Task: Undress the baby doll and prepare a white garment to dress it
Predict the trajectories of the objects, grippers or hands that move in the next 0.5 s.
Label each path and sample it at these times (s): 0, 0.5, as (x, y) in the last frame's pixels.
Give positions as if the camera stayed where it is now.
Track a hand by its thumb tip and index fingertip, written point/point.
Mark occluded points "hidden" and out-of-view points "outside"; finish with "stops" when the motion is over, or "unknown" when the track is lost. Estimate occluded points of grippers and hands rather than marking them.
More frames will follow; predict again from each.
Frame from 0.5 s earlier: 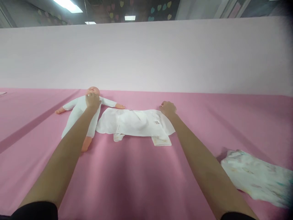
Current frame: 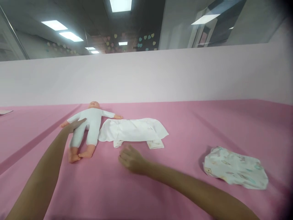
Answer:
right hand: (125, 155)/(124, 160) (127, 135)/(126, 138)

